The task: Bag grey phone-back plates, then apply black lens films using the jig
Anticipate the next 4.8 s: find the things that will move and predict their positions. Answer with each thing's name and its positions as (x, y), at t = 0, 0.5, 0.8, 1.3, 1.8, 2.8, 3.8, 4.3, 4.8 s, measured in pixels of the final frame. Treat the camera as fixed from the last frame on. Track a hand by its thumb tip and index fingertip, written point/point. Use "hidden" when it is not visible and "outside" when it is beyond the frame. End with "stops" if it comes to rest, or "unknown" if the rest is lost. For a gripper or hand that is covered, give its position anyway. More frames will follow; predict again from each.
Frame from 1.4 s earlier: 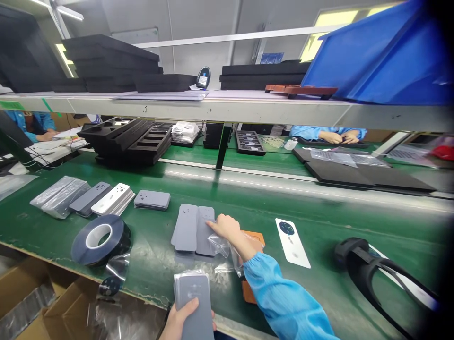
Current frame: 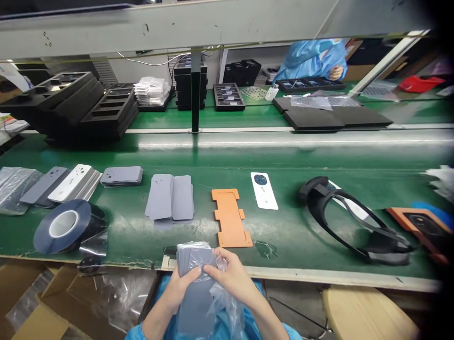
stack of bagged grey plates: (195, 288) (194, 295) (189, 290) (177, 284) (167, 288) (170, 278) (180, 276) (190, 284) (188, 287)
bunch of empty clear plastic bags: (226, 304) (240, 306) (233, 295) (212, 247) (214, 232) (211, 214) (227, 255) (238, 284) (229, 250)
grey phone-back plate: hidden hidden hidden (192, 256) (189, 238) (183, 198) stops
left hand: (200, 267)/(199, 258) (202, 280)/(198, 261) (198, 281)/(194, 257) (184, 273)/(182, 254) (178, 276)/(182, 261) (177, 266)/(180, 256) (186, 263)/(190, 255) (199, 274)/(200, 261) (192, 264)/(199, 261)
right hand: (205, 265)/(208, 261) (207, 272)/(213, 268) (205, 259)/(207, 266) (189, 220)/(191, 225) (189, 207)/(192, 209) (205, 189)/(201, 189) unknown

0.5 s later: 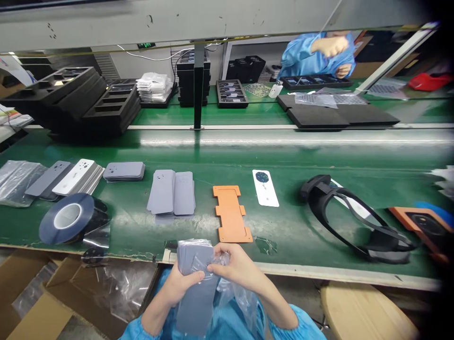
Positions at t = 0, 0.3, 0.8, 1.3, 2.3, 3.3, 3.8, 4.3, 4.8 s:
stack of bagged grey plates: (195, 286) (190, 281) (178, 276) (168, 279) (172, 270) (181, 268) (192, 276) (190, 278) (192, 285)
bunch of empty clear plastic bags: (240, 297) (234, 287) (214, 241) (215, 227) (213, 209) (228, 249) (238, 277) (229, 244) (223, 258)
grey phone-back plate: hidden hidden (193, 250) (191, 233) (185, 194) stops
left hand: (203, 273)/(199, 255) (199, 273)/(195, 251) (185, 265)/(184, 248) (179, 268)/(183, 254) (179, 258)/(182, 249) (188, 255)/(191, 249) (200, 266)/(201, 255) (194, 256)/(200, 255) (202, 273)/(202, 260)
right hand: (208, 265)/(213, 261) (206, 252)/(208, 259) (191, 215)/(193, 220) (191, 202)/(194, 204) (207, 184)/(203, 185) unknown

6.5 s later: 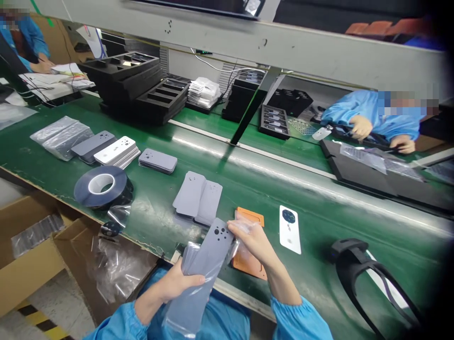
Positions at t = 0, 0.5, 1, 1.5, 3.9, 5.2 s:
stack of bagged grey plates: (184, 293) (189, 279) (185, 278) (189, 283) hidden hidden
bunch of empty clear plastic bags: (240, 238) (233, 205) (222, 241) (228, 266) (239, 218) hidden
grey phone-back plate: (209, 260) (214, 203) (208, 203) (208, 203) hidden hidden
left hand: (207, 278)/(206, 262) (203, 269)/(203, 260) (198, 264)/(200, 256) (199, 261)/(196, 252) unknown
right hand: (226, 227)/(225, 229) (222, 197)/(223, 199) (209, 224)/(211, 225) (231, 244)/(227, 233) (229, 204)/(229, 211) unknown

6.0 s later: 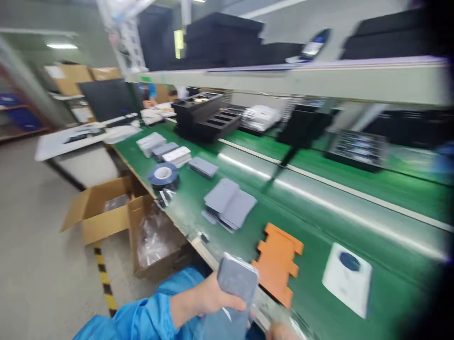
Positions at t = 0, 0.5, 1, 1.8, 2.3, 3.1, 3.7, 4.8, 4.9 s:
stack of bagged grey plates: (231, 300) (220, 296) (210, 279) (204, 270) (206, 261) (205, 251) (211, 268) (206, 272) (205, 271)
bunch of empty clear plastic bags: hidden (259, 328) (245, 310) (247, 270) (246, 262) (245, 246) (254, 281) (251, 268) (258, 265)
grey phone-back plate: hidden hidden hidden (221, 264) (229, 246) (240, 208) stops
left hand: (252, 307)/(251, 287) (237, 290)/(239, 284) (226, 277)/(227, 275) (222, 267)/(224, 265) (217, 256)/(221, 257) (213, 249)/(219, 248) (226, 252)/(228, 259) (223, 272)/(229, 262) (223, 271)/(228, 266)

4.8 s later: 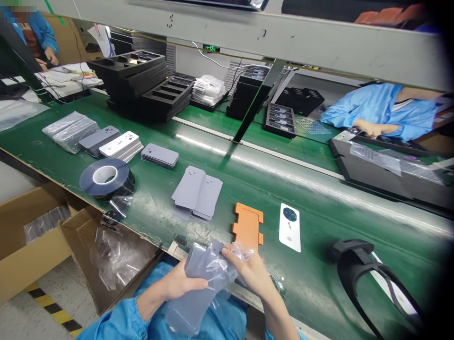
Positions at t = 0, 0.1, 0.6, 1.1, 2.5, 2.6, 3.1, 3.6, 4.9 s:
stack of bagged grey plates: (190, 291) (189, 291) (186, 277) (184, 272) (190, 282) (189, 282) (190, 280) (188, 282) (176, 276)
bunch of empty clear plastic bags: (233, 263) (238, 257) (227, 238) (220, 208) (214, 283) (214, 283) (226, 270) (217, 268) (222, 210)
grey phone-back plate: (206, 277) (210, 266) (211, 227) (206, 198) (207, 196) (207, 196) (207, 196) (207, 196) hidden
left hand: (209, 285)/(210, 263) (209, 286)/(210, 267) (200, 266)/(199, 253) (193, 264)/(193, 251) (207, 274)/(207, 259) (206, 273)/(204, 256) (206, 272)/(205, 264) (205, 279)/(206, 264) (188, 266)/(189, 258)
right hand: (223, 246)/(223, 255) (229, 239)/(228, 246) (223, 216)/(230, 228) (216, 190)/(225, 200) (208, 262)/(215, 266) (214, 264)/(213, 261) (218, 252)/(228, 266) (207, 258)/(210, 259) (215, 190)/(221, 198)

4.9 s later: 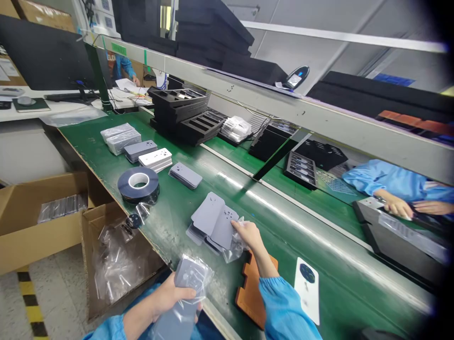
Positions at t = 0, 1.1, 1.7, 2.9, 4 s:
stack of bagged grey plates: (183, 302) (191, 298) (189, 296) (195, 313) (187, 315)
bunch of empty clear plastic bags: (235, 245) (232, 289) (227, 289) (230, 326) (247, 290)
grey phone-back plate: (224, 228) (237, 230) stops
left hand: (198, 294)/(197, 287) (203, 269)/(202, 280) (200, 272)/(197, 280) (215, 307)/(209, 292) (215, 304)/(210, 293)
right hand: (231, 222)/(236, 232) (242, 278)/(234, 265) (233, 261)/(235, 252) (218, 289)/(218, 292) (240, 265)/(236, 265)

